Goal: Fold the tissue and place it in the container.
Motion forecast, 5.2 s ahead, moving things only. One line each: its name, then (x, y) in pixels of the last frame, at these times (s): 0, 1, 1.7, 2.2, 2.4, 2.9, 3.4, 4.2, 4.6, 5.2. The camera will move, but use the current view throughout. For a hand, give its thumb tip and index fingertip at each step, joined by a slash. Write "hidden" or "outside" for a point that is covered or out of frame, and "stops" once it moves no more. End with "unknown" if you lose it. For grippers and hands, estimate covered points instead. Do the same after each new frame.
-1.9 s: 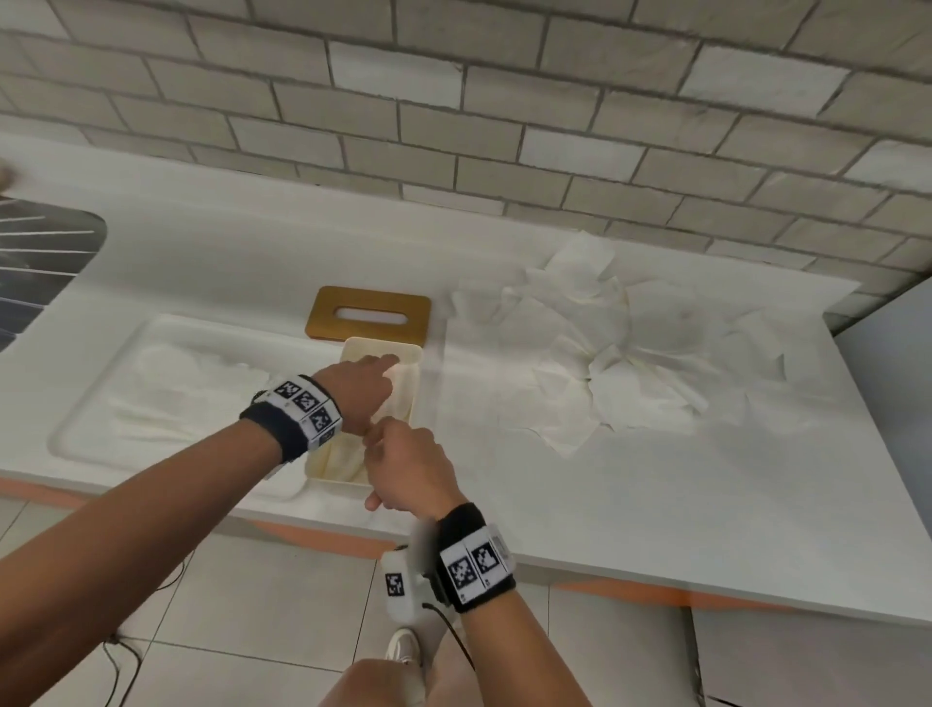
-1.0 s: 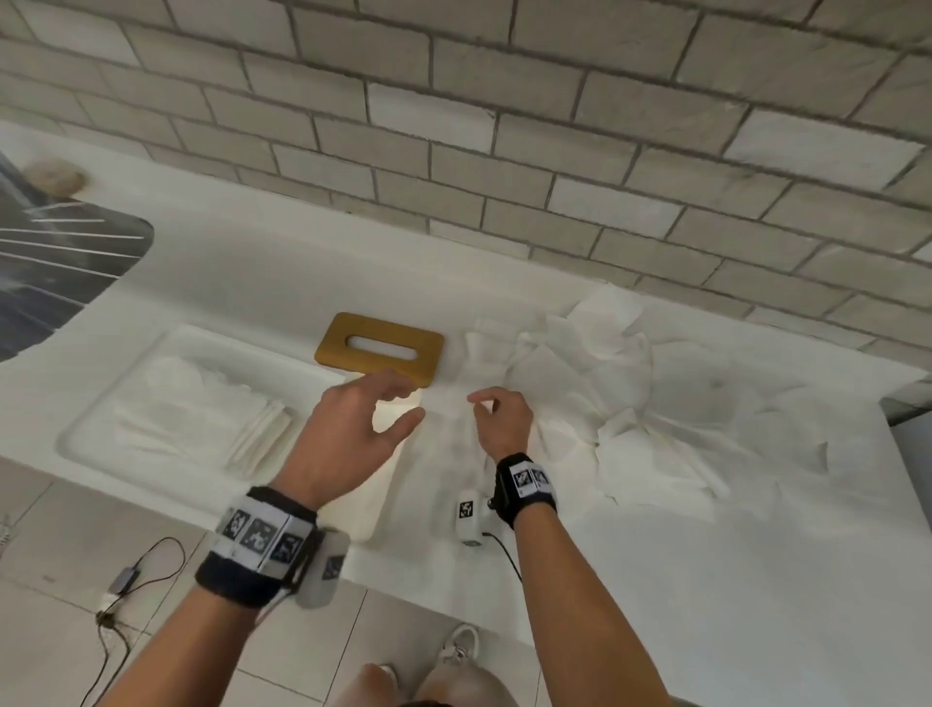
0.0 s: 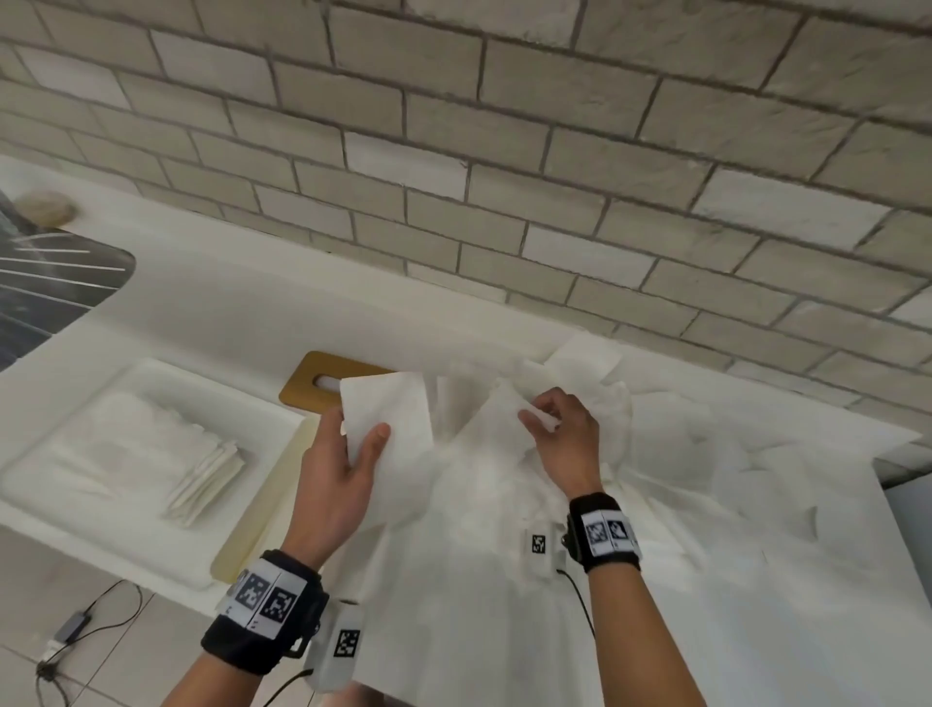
white tissue: (488, 455) (414, 489) (300, 511) (310, 513) stops
white tissue: hidden hidden hidden hidden hidden hidden (547, 418) (601, 532) (558, 493) (149, 433)
white tissue: hidden hidden hidden hidden hidden (627, 517) (606, 488) (675, 517) (641, 500) (384, 368)
left hand: (381, 424)/(370, 408) (377, 434)/(414, 440) (271, 542)/(283, 514) (359, 543)/(360, 535) (461, 559)/(468, 534) (483, 478)/(488, 484) (540, 428)/(522, 403) (615, 470)/(603, 454) (554, 432)/(539, 440) (118, 387)/(118, 377)
right hand: (524, 413)/(533, 413) (433, 435)/(442, 441) (348, 448)/(320, 450) (480, 489)/(458, 477) (599, 533)/(588, 485) (637, 485)/(636, 482) (646, 451)/(649, 443) (693, 446)/(694, 438) (673, 439)/(688, 450) (386, 417)/(368, 409)

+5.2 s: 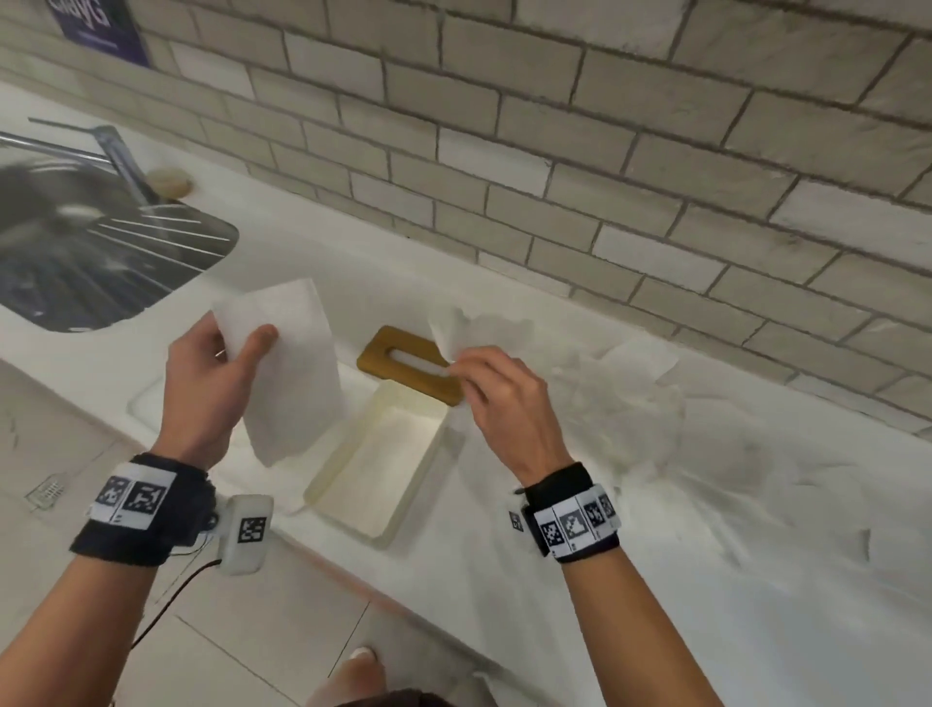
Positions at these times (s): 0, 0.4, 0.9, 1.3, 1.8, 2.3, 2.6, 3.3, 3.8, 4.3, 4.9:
white tissue: (287, 367) (207, 371) (274, 393) (340, 390) (376, 452) (390, 455) (390, 455) (390, 455) (390, 455) hidden hidden
white tissue: (478, 335) (379, 448) (290, 471) (290, 471) hidden hidden hidden hidden hidden hidden hidden
white tissue: hidden hidden hidden hidden hidden hidden hidden (650, 483) (639, 445) (520, 419) (379, 456)
left hand: (267, 328)/(266, 321) (200, 350)/(199, 342) (280, 388)/(280, 385) (350, 387)/(345, 369) (357, 466)/(366, 460) (392, 491)/(392, 469) (523, 506)/(519, 492) (583, 466)/(566, 466) (619, 430)/(614, 434) (506, 367)/(487, 352) (356, 493)/(362, 474)
right hand: (469, 380)/(455, 371) (398, 507)/(376, 505) (330, 389)/(355, 355) (369, 369)/(384, 375) (416, 412)/(394, 402) (514, 472)/(512, 464) (588, 519)/(614, 517) (685, 461)/(695, 464) (654, 449)/(678, 435) (516, 451)/(563, 401) (408, 415)/(416, 387)

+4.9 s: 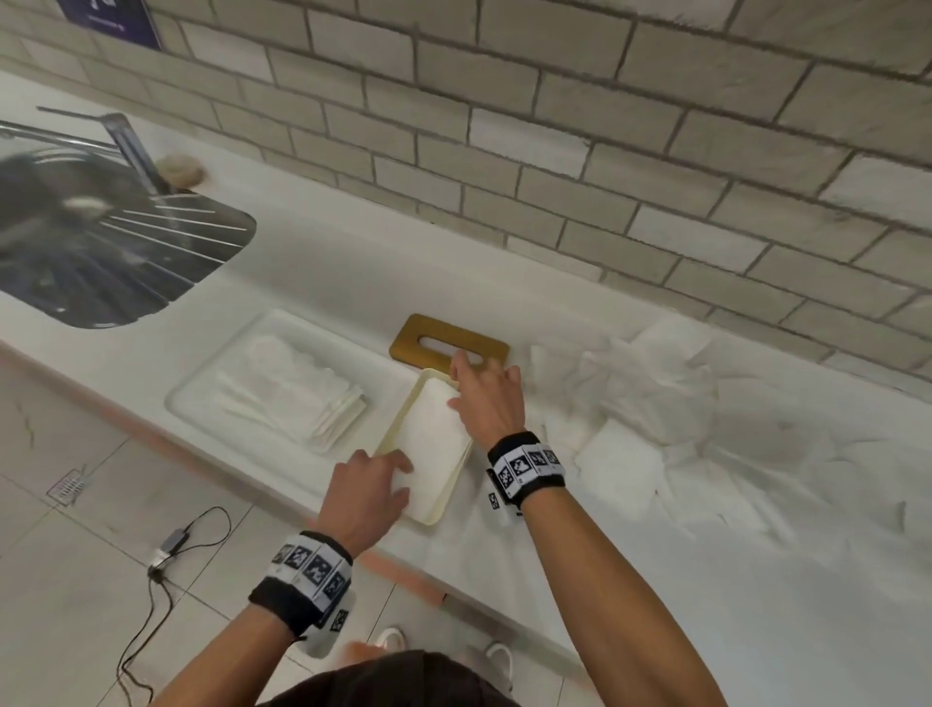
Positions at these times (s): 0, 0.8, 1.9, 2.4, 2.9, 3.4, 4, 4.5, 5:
white tissue: hidden hidden (539, 391) (585, 461) (613, 450) (609, 417) (613, 390) (611, 367) (534, 406)
white tissue: hidden hidden (615, 478) (619, 452) (647, 466) (655, 462) (659, 431) (659, 413) (597, 384)
left hand: (410, 483)/(413, 463) (532, 489)/(533, 490) (528, 369)/(512, 371) (598, 416)/(600, 431) (639, 422)/(624, 439) (619, 486)/(613, 412) (641, 406)/(641, 406) (626, 355)/(620, 392) (578, 390)/(575, 377)
right hand: (452, 403)/(459, 375) (637, 453)/(623, 455) (631, 480)/(622, 476) (644, 450)/(633, 441) (661, 463)/(643, 450) (662, 428)/(678, 457) (680, 406)/(705, 388) (677, 390)/(702, 346) (604, 331)/(613, 326)

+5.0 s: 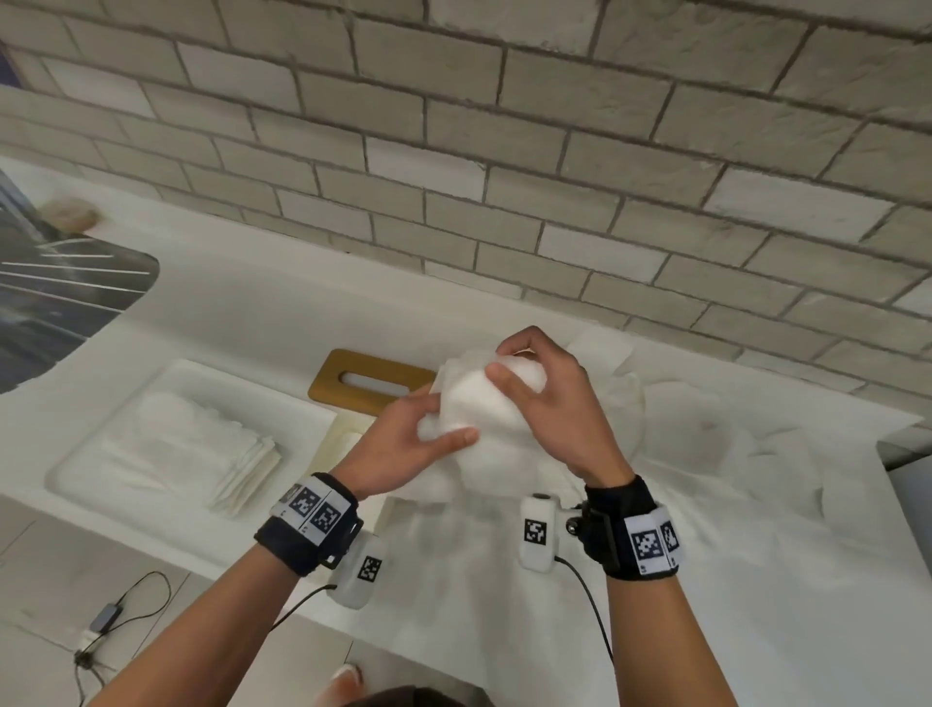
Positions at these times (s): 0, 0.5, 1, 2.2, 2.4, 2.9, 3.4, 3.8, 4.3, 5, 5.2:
white tissue: (434, 452) (242, 422) (230, 393) (335, 495) (347, 491) (347, 491) (347, 491) hidden hidden hidden hidden
white tissue: (495, 423) (377, 331) (338, 487) hidden hidden hidden hidden hidden hidden hidden hidden
white tissue: hidden hidden (441, 518) (441, 518) (441, 518) (441, 518) (485, 520) (473, 426) (361, 485) hidden hidden
white tissue: hidden hidden (523, 585) (523, 585) (523, 585) (523, 585) (592, 600) (552, 584) (425, 483) (347, 489) (353, 493)
left hand: (477, 430)/(477, 414) (259, 392)/(263, 385) (231, 395)/(240, 378) (336, 450)/(354, 443) (334, 544)/(377, 475) (472, 490)/(471, 471) (475, 509)/(468, 506) (450, 411)/(470, 378) (343, 518)/(343, 476) (280, 506)/(288, 481) (289, 514)/(296, 478)
right hand: (494, 368)/(502, 362) (391, 331)/(383, 320) (334, 542)/(321, 538) (352, 526)/(351, 507) (324, 526)/(338, 507) (551, 562)/(613, 586) (614, 585)/(626, 584) (564, 552)/(565, 538) (425, 460)/(448, 445) (328, 529)/(359, 460) (325, 509)/(341, 464)

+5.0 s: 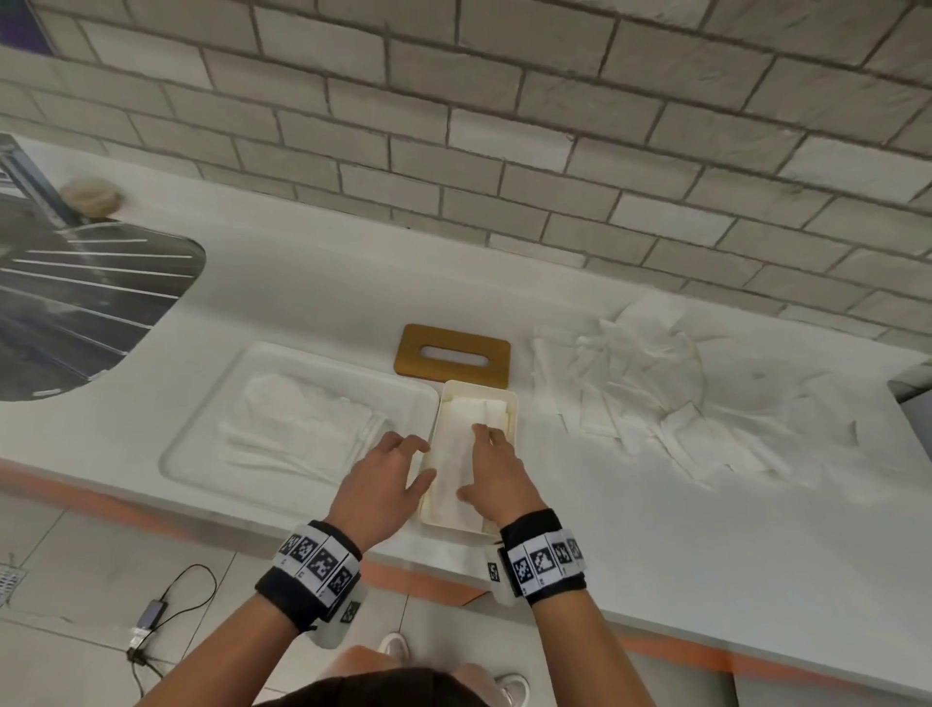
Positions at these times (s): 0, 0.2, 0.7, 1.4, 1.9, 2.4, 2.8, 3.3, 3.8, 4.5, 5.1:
white tissue: hidden hidden hidden hidden (753, 465) (657, 414) (639, 397) (641, 436) hidden hidden hidden
white tissue: hidden hidden hidden hidden hidden (669, 548) (660, 551) (692, 534) (710, 471) (576, 418) (474, 456)
left hand: (430, 468)/(427, 446) (434, 476)/(430, 443) (436, 473)/(432, 450) (605, 450)/(603, 431) (765, 447)/(716, 388) (623, 422)/(637, 407) (639, 392)/(626, 411) (640, 405)/(622, 397) (661, 409)/(674, 414) (556, 375)/(565, 365) (469, 390)/(478, 369)
right hand: (465, 488)/(479, 423) (469, 467)/(474, 426) (453, 501)/(456, 503) (703, 461)/(703, 454) (784, 465)/(790, 464) (650, 535)/(647, 504) (663, 537)/(660, 528) (696, 526)/(722, 529) (733, 413)/(746, 404) (622, 405)/(659, 386) (489, 489)/(488, 473)

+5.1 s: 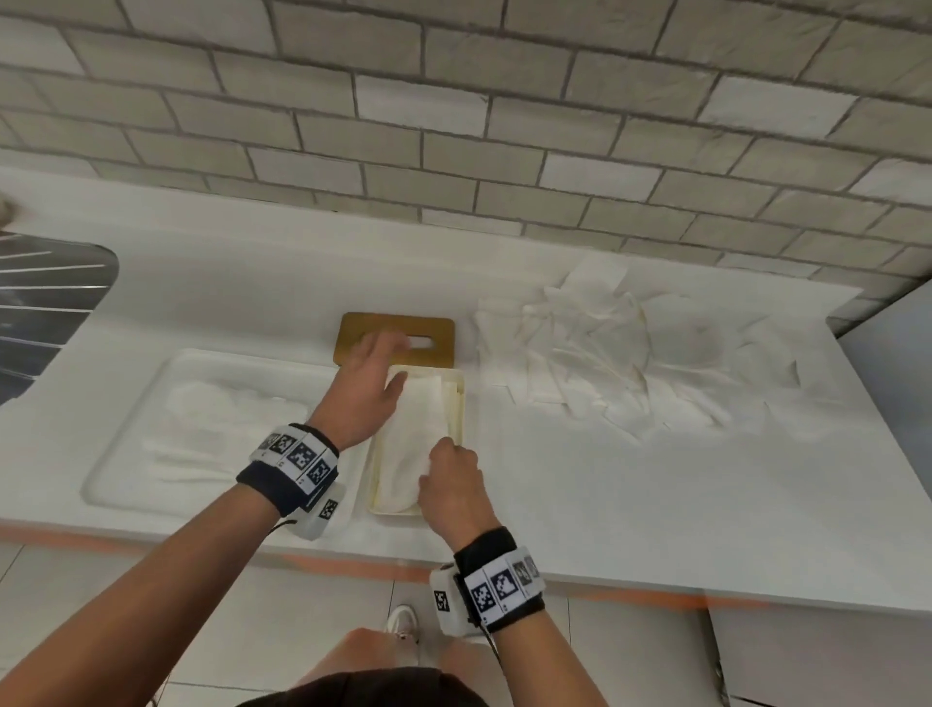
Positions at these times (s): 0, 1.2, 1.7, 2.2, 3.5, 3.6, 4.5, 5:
white tissue: (414, 442) (440, 435) (440, 435) (440, 435) hidden hidden hidden hidden
white tissue: hidden (628, 438) (665, 434) (568, 398) (413, 458) hidden hidden hidden
white tissue: hidden hidden hidden (584, 365) (436, 403) (439, 411) (436, 443) (436, 443)
left hand: (400, 375)/(407, 352) (583, 422)/(574, 405) (670, 416)/(648, 387) (569, 390)/(564, 389) (411, 481)/(439, 457) (401, 497)/(426, 457) (444, 419)/(452, 406) (573, 452)/(567, 423)
right hand: (432, 473)/(431, 457) (639, 435)/(638, 435) (676, 397)/(676, 394) (623, 355)/(629, 353) (441, 391)/(435, 384) (424, 442)/(413, 432) (573, 396)/(571, 369) (609, 448)/(610, 454)

